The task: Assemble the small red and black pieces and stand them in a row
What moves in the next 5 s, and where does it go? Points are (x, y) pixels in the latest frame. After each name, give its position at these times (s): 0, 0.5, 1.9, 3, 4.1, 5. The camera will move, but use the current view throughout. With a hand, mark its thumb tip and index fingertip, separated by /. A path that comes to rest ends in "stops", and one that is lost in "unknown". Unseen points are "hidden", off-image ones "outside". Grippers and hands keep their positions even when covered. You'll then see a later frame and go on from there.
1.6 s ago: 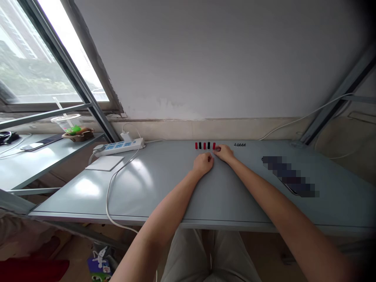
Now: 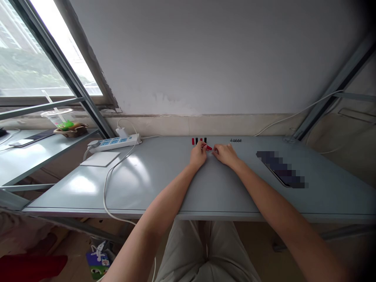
small red piece: (209, 147) (209, 150) (215, 140) stops
left hand: (205, 146)/(207, 146) (206, 151)/(209, 149) (211, 156)/(212, 158) (211, 156)/(212, 158) (208, 151)/(205, 136) (208, 147)/(207, 144)
right hand: (213, 153)/(214, 152) (213, 152)/(212, 152) (214, 143)/(216, 143) (217, 144)/(216, 144) (217, 151)/(217, 152) (213, 144)/(212, 148)

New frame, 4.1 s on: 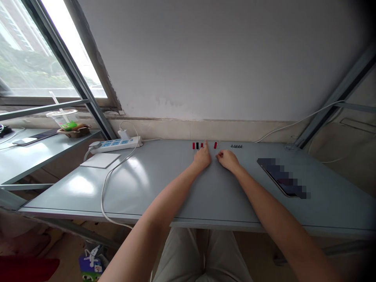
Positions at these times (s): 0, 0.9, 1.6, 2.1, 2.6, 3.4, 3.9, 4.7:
left hand: (209, 156)/(206, 141) (208, 152)/(208, 150) (209, 151)/(209, 151) (209, 151)/(206, 152) (210, 152)/(208, 151) (215, 150)/(217, 148) stops
right hand: (217, 156)/(218, 158) (214, 149)/(213, 153) (213, 150)/(212, 151) (213, 157)/(211, 154) (219, 156)/(218, 154) (219, 150)/(219, 151) stops

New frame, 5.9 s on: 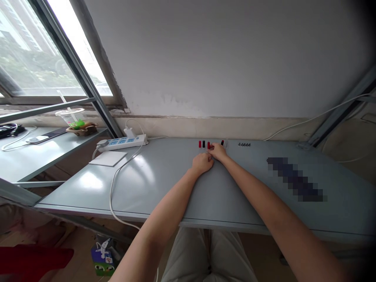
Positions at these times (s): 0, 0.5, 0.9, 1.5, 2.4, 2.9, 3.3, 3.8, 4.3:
small red piece: (209, 145) (217, 153) (216, 152) (212, 150) (213, 150) (221, 147) stops
left hand: (210, 161)/(210, 164) (215, 154)/(215, 152) (213, 150)/(212, 152) (211, 149)/(210, 149) (216, 152)/(215, 153) (223, 151)/(221, 151) (222, 150)/(219, 149) (216, 154)/(212, 141) (206, 149)/(206, 143)
right hand: (208, 150)/(209, 148) (220, 156)/(219, 156) (222, 155)/(222, 154) (218, 155)/(218, 154) (228, 153)/(227, 152) stops

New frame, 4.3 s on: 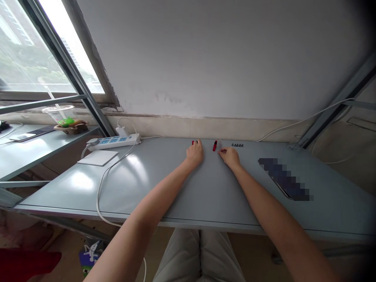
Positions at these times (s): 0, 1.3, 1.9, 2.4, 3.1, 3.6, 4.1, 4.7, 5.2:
small black piece: (197, 143) (192, 163) (193, 163) (193, 163) (205, 149) (203, 149) stops
left hand: (199, 150)/(199, 143) (187, 151)/(190, 146) (190, 148)/(190, 148) (193, 149)/(191, 149) (202, 148)/(199, 151) (204, 149)/(203, 153) stops
right hand: (219, 152)/(220, 152) (198, 164)/(197, 164) (200, 164)/(198, 164) (200, 164)/(198, 164) (210, 152)/(208, 153) (210, 152)/(208, 152) (208, 153)/(207, 152) (207, 154)/(207, 154) (209, 158)/(210, 157)

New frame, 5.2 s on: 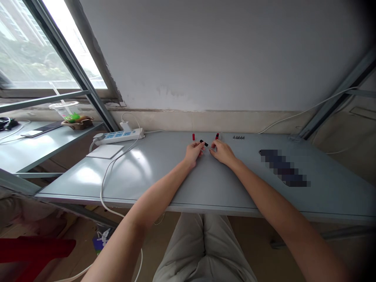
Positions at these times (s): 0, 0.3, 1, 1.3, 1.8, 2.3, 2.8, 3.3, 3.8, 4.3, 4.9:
small black piece: (204, 143) (205, 143) (212, 142) (215, 140) stops
small red piece: (193, 136) (193, 136) (193, 136) (193, 136) (193, 136) (193, 136) (193, 136) (193, 141) (207, 143) stops
left hand: (205, 143)/(203, 147) (205, 143)/(203, 147) (214, 146)/(213, 146) (216, 143)/(215, 144) (215, 145)/(215, 147) (210, 141)/(209, 137) (197, 142)/(197, 133) (189, 142)/(195, 141) (206, 142)/(207, 142) (203, 141)/(205, 143) (207, 142)/(207, 142)
right hand: (210, 149)/(211, 149) (213, 150)/(213, 148) (222, 147)/(223, 148) (223, 146)/(223, 148) (221, 146)/(222, 147) (220, 146)/(222, 147) (221, 146)/(222, 147) (222, 148)/(224, 148) (211, 145)/(212, 150) (211, 146)/(212, 148) (214, 148)/(215, 147)

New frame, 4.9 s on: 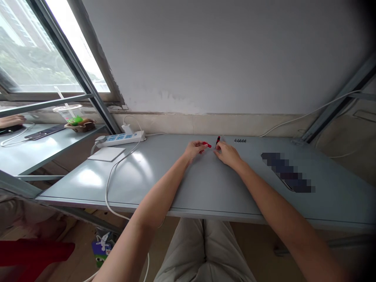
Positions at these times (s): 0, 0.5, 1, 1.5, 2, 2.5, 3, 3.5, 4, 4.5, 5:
small red piece: (207, 145) (216, 147) (217, 148) (217, 148) (209, 148) (211, 147) (214, 148) (210, 145) (195, 140) stops
left hand: (208, 145)/(208, 145) (218, 150)/(217, 151) (218, 151)/(217, 152) (216, 149)/(218, 148) (207, 149)/(207, 149) (210, 147)/(209, 147) (213, 147)/(212, 148) (214, 147)/(212, 149) (196, 143)/(195, 145) (196, 145)/(195, 146) (201, 148)/(197, 145)
right hand: (216, 152)/(216, 150) (225, 150)/(226, 151) (223, 152)/(224, 152) (222, 153)/(225, 152) (224, 153)/(224, 151) (226, 154)/(225, 152) (219, 151)/(216, 148) (213, 151)/(211, 150) (227, 150)/(226, 152) (225, 151)/(228, 151) (222, 149)/(225, 149)

